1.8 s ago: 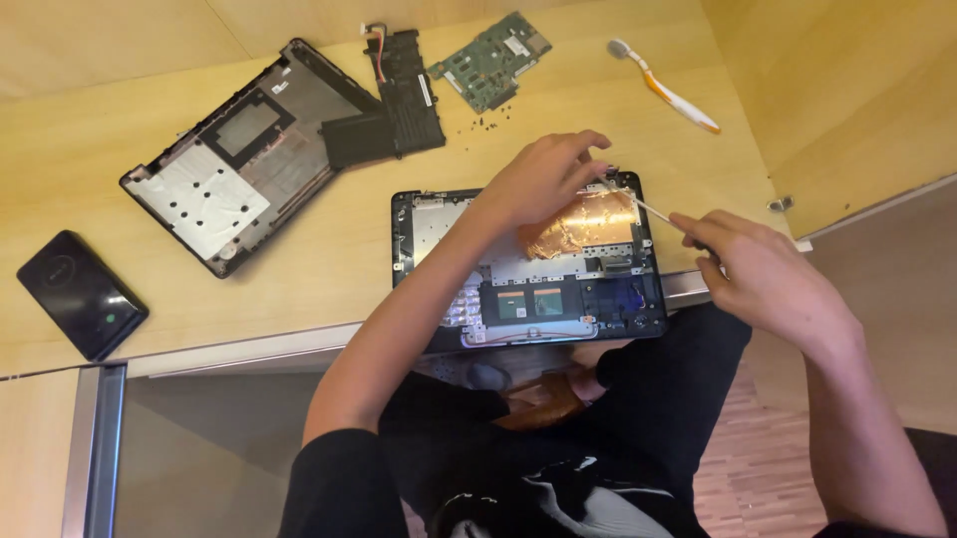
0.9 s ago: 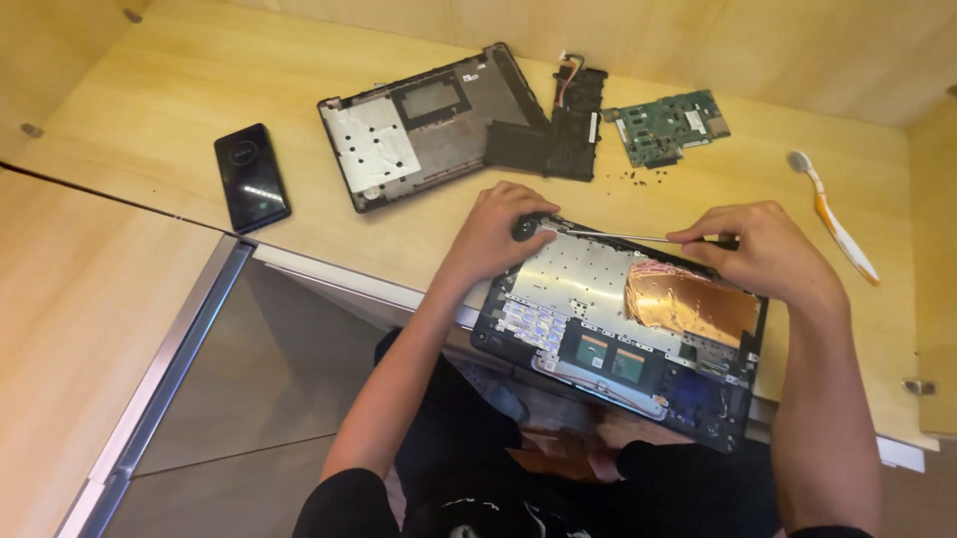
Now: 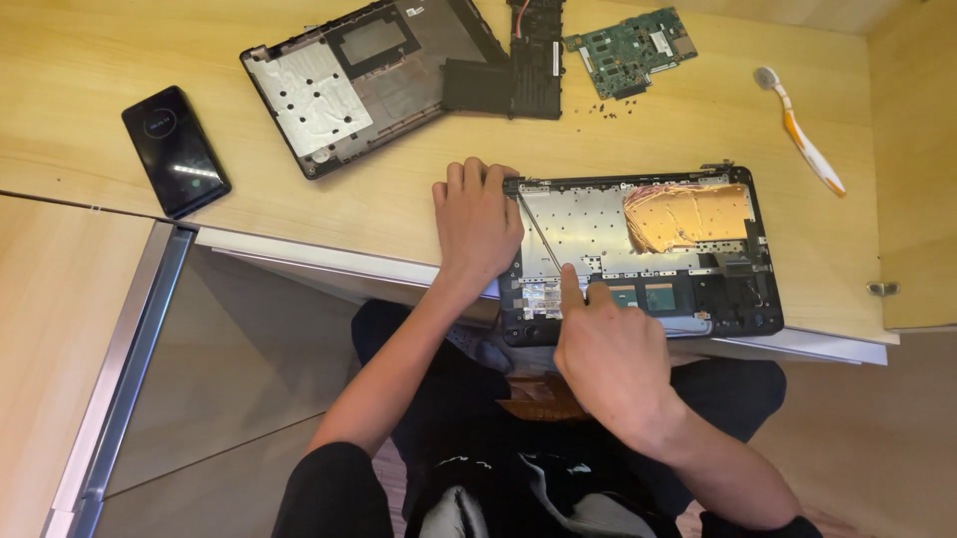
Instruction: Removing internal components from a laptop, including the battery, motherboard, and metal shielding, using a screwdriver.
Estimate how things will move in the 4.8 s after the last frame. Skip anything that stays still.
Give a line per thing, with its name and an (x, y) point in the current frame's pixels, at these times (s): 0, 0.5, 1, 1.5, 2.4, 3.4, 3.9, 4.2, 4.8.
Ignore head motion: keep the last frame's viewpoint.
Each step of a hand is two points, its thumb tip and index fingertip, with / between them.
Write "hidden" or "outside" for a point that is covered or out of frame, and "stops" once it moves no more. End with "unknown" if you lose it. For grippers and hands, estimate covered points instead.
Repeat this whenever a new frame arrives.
black-handled screwdriver: (558, 266) (533, 275) (636, 230) (651, 214) (639, 198) (637, 211) (632, 197) (632, 199) (636, 177)
black laptop chassis with keyboard: (640, 257) (641, 253) (639, 255) (626, 262) (622, 256) stops
left hand: (501, 202)/(512, 182) (501, 208)/(510, 182) (527, 204)/(532, 175) (538, 195)/(553, 182) (540, 182)/(550, 177) (540, 183)/(551, 176) (538, 180)/(550, 174) (534, 183)/(548, 177) (533, 183)/(547, 161)
right hand: (582, 327)/(570, 276) (540, 344)/(544, 283) (672, 253)/(650, 239) (684, 222)/(662, 218) (668, 201)/(651, 197) (668, 215)/(650, 209) (668, 199)/(644, 192) (663, 199)/(650, 201) (656, 177)/(644, 175)

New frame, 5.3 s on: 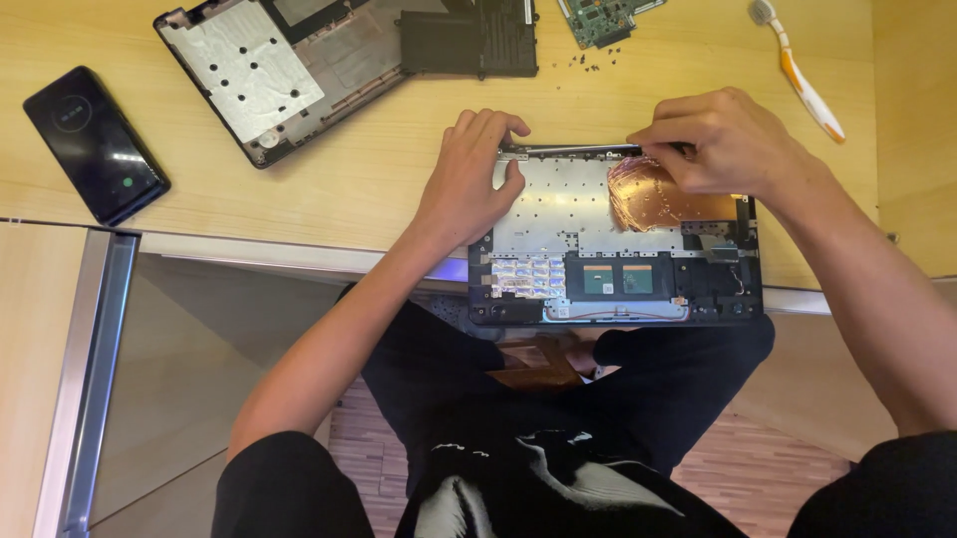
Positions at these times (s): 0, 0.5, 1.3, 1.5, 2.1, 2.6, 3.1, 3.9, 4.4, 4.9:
black-handled screwdriver: (622, 146) (627, 165) (571, 229) (561, 228) (539, 160) (558, 211) (565, 213) (559, 205) (531, 142) (520, 134)
black laptop chassis with keyboard: (615, 233) (615, 233) (608, 232) (611, 230) (560, 245) (610, 224) stops
left hand: (513, 165)/(524, 141) (496, 169)/(517, 136) (494, 170)/(512, 144) (493, 171)/(512, 144) (493, 162)/(511, 139) (503, 153)/(507, 133) (499, 152)/(495, 140) (463, 143)/(490, 147) (479, 134)/(486, 145) (498, 146)/(505, 124)
right hand: (646, 140)/(638, 149) (650, 166)/(641, 167) (598, 264)/(588, 233) (589, 276)/(578, 238) (607, 175)/(602, 212) (594, 253)/(583, 206) (603, 268)/(579, 212) (583, 251)/(579, 204) (593, 119)/(585, 130) (566, 70)/(556, 100)

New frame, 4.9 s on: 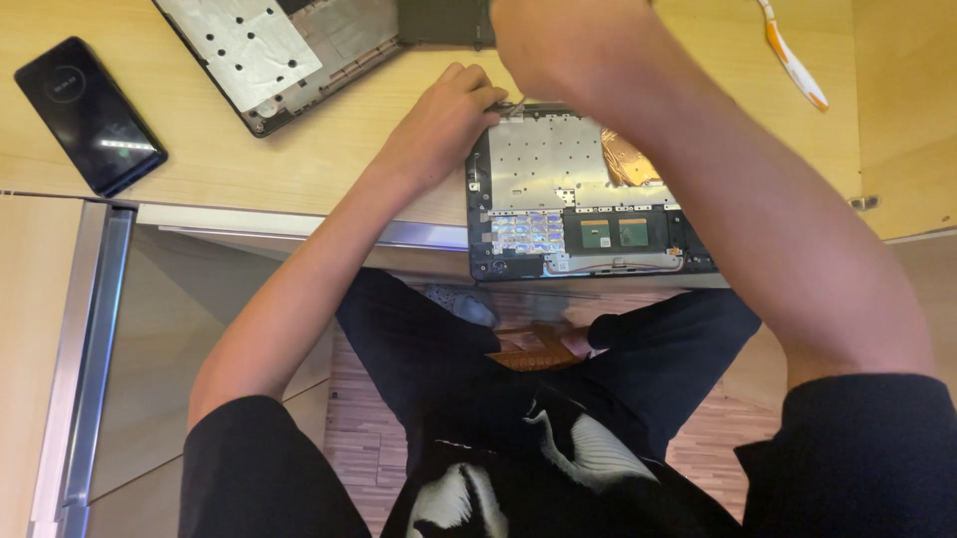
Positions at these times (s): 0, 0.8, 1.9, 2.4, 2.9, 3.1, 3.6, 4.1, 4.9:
black-handled screwdriver: (520, 102) (541, 152) (529, 103) (533, 67) (503, 102) (506, 83) (509, 52) (863, 30) (704, 30)
black laptop chassis with keyboard: (604, 190) (607, 185) (600, 182) (599, 185) (598, 189) (599, 183) (603, 179) (582, 194) (603, 205)
metal shielding plate with copper foil: (598, 161) (598, 161) (598, 161) (598, 161) (598, 161) (598, 161) (598, 161) (598, 161) (644, 161)
left hand: (498, 119)/(504, 98) (474, 105)/(479, 114) (497, 108)/(479, 115) (512, 124)/(491, 74) (483, 111)/(493, 86) (485, 109)/(494, 90) (485, 109)/(492, 90) (471, 101)/(487, 65) (487, 102)/(470, 105)
right hand: (565, 38)/(556, 67) (565, 202)/(554, 145) (589, 94)/(584, 114) (558, 50)/(556, 68) (558, 71)/(557, 105) (564, 75)/(563, 108) (597, 69)/(596, 99) (872, 52)/(858, 31) (715, 46)/(704, 34)

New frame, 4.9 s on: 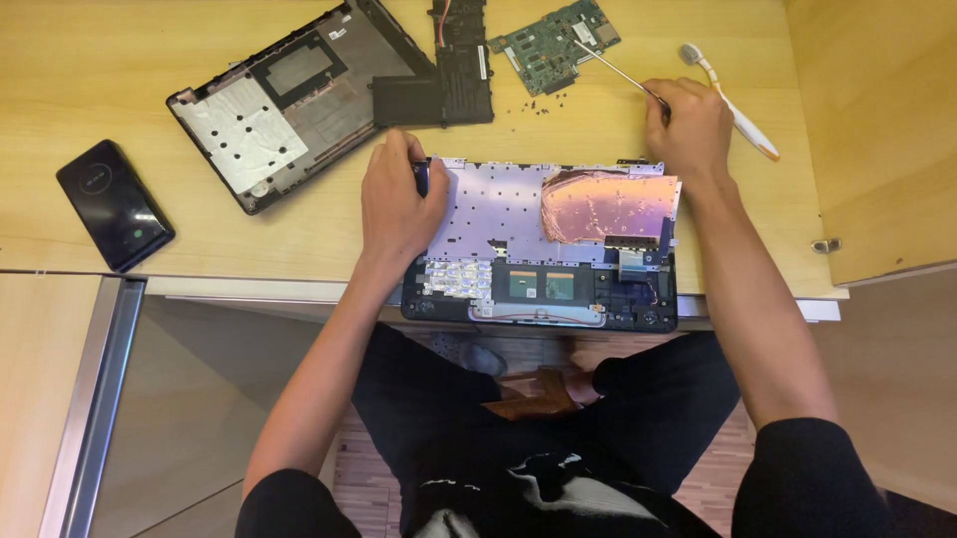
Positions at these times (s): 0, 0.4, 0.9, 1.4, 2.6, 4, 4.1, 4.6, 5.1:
black-handled screwdriver: (640, 87) (636, 84) (635, 82) (636, 82) (631, 106) stops
metal shielding plate with copper foil: (550, 209) (551, 204) (546, 199) (549, 199) (552, 202) (536, 163) (498, 121) (283, 75) (297, 90)
left hand: (434, 163)/(418, 166) (442, 178)/(440, 143) (437, 167)/(440, 146) (441, 171)/(442, 148) (434, 173)/(439, 141) (419, 144)/(406, 105) (375, 119)/(353, 84) (180, 100)/(153, 66) (225, 109)/(182, 86)
right hand: (653, 99)/(642, 90) (654, 99)/(642, 90) (650, 95)/(640, 89) (651, 95)/(640, 89) (635, 277)/(640, 253) (699, 268)/(699, 215) (682, 262)/(679, 219) (651, 256)/(640, 236) (638, 252)/(631, 238)

